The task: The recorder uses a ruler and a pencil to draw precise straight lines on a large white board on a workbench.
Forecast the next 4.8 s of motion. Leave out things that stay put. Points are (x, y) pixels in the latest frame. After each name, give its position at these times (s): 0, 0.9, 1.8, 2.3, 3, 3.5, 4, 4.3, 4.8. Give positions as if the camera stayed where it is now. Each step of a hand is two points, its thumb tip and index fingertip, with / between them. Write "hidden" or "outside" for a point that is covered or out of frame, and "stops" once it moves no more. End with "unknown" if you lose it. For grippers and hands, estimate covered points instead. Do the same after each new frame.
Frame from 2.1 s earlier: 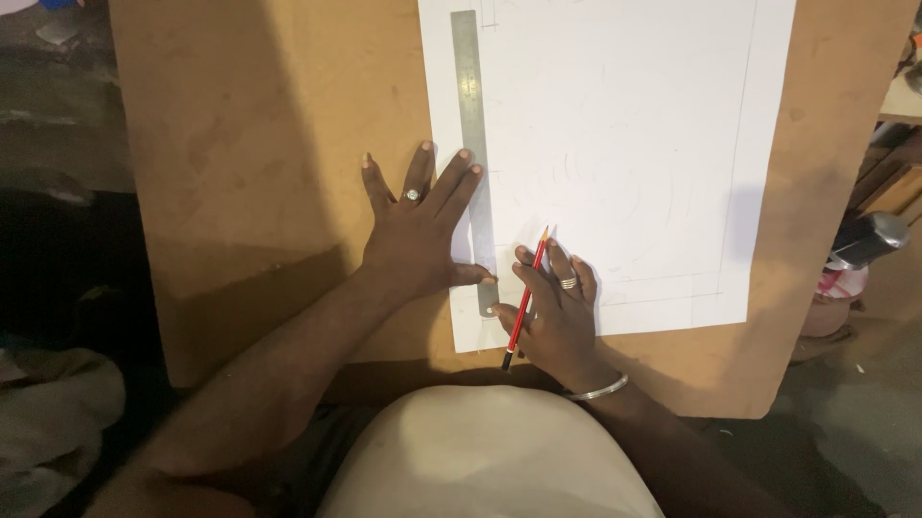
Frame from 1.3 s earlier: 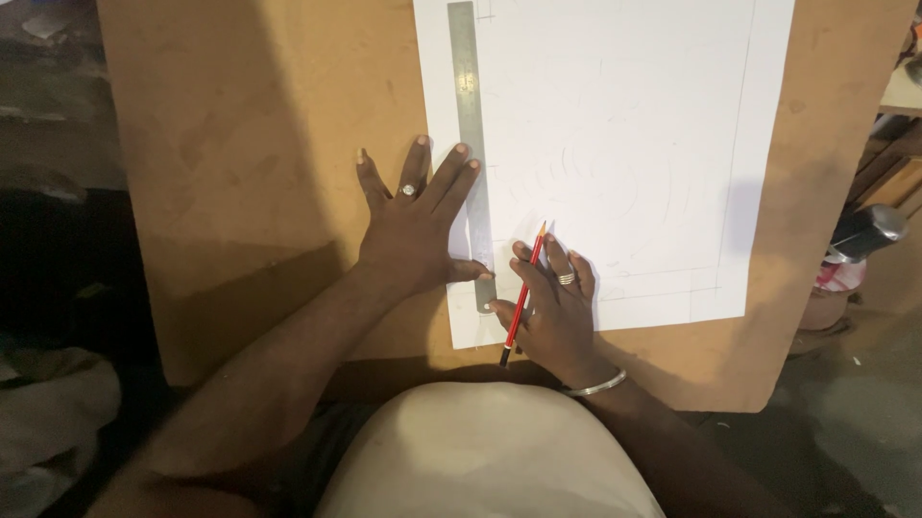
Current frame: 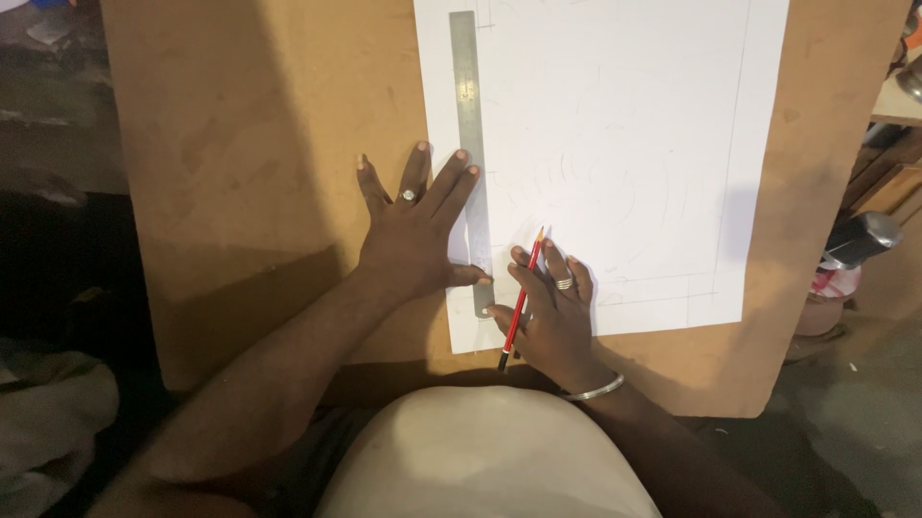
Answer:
red pencil: (521, 299) (530, 324) (520, 323) (519, 317) (516, 292) (539, 319) (556, 320) (547, 317) (538, 304)
right hand: (492, 312)/(514, 268) (503, 309)/(505, 274) (498, 312)/(503, 275) (495, 302)/(500, 266) (491, 274)/(494, 237) (510, 294)/(507, 265) (536, 300)/(534, 279) (526, 303)/(530, 278) (510, 303)/(528, 270)

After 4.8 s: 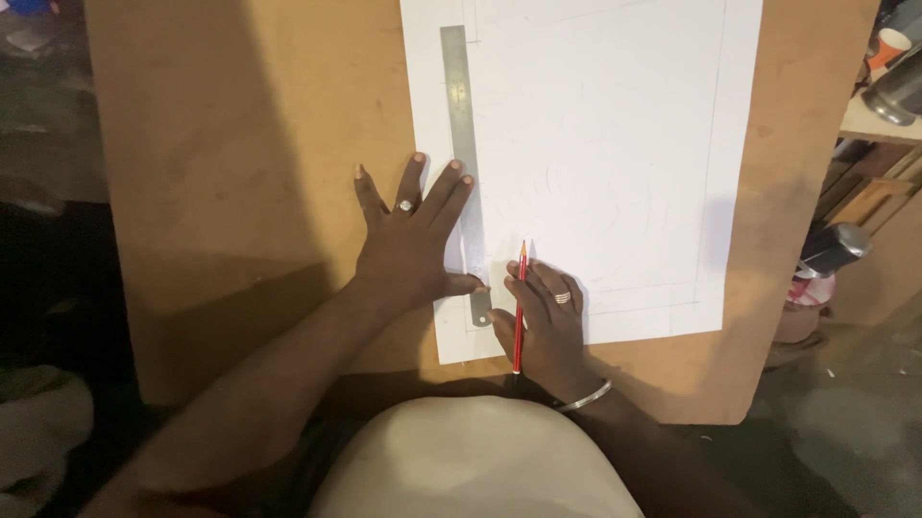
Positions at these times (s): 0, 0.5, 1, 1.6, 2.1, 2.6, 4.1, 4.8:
steel ruler: (468, 176) (469, 173) (471, 173) (469, 173) (470, 173) (469, 174) (379, 170) (273, 195)
red pencil: (520, 314) (520, 314) (519, 313) (521, 318) (531, 334) (525, 333) (565, 342) (561, 341)
left hand: (478, 295)/(462, 180) (480, 294)/(463, 178) (478, 293)/(463, 178) (479, 295)/(463, 179) (478, 295)/(463, 179) (477, 295)/(463, 180) (415, 289)/(375, 176) (328, 302)/(273, 203)
right hand: (493, 313)/(510, 280) (490, 314)/(509, 280) (491, 313)/(511, 279) (496, 315)/(510, 280) (510, 317)/(509, 287) (501, 317)/(504, 286) (543, 321)/(544, 304) (541, 319)/(541, 302)

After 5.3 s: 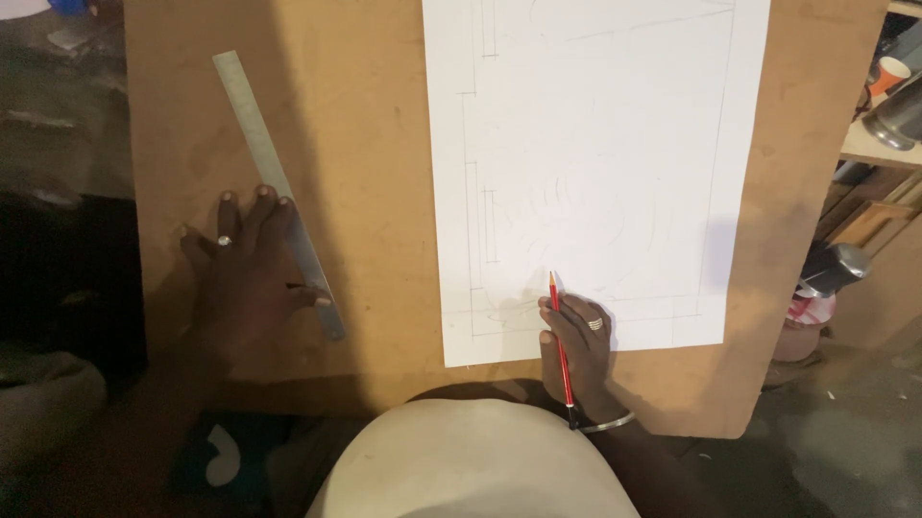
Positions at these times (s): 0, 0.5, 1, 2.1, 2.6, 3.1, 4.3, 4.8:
steel ruler: (279, 196) (279, 195) (280, 196) (279, 197) (278, 199) (283, 201) (296, 201) (318, 216)
left hand: (327, 302)/(282, 206) (326, 301)/(282, 203) (327, 303)/(282, 205) (329, 303)/(279, 204) (330, 301)/(279, 205) (331, 301)/(282, 202) (332, 295)/(296, 205) (323, 266)/(324, 225)

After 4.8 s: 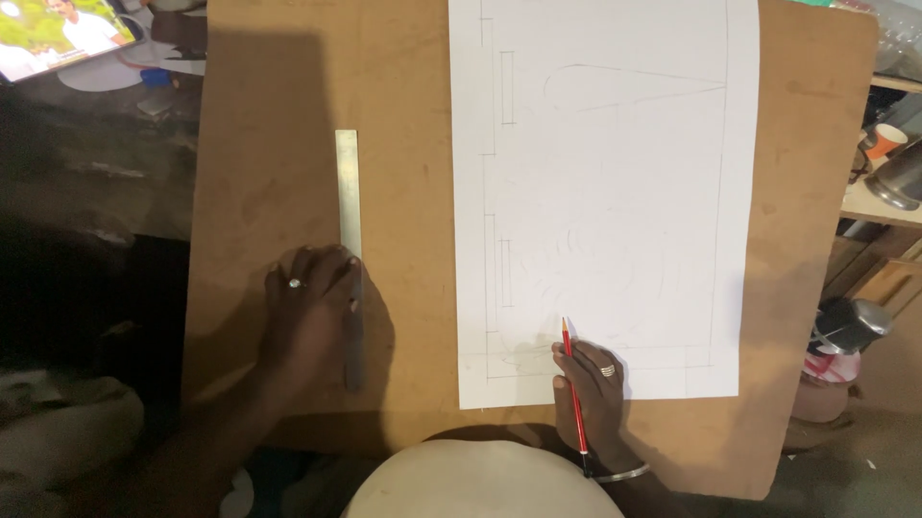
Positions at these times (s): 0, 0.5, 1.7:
steel ruler: (350, 259) (362, 280) (364, 281)
red pencil: (575, 396) (574, 397) (627, 392)
left hand: (352, 305)/(354, 267) (357, 302)/(362, 286) (364, 303)/(361, 284)
right hand: (557, 372)/(556, 353) (556, 374)/(556, 355) (601, 375)/(634, 350)

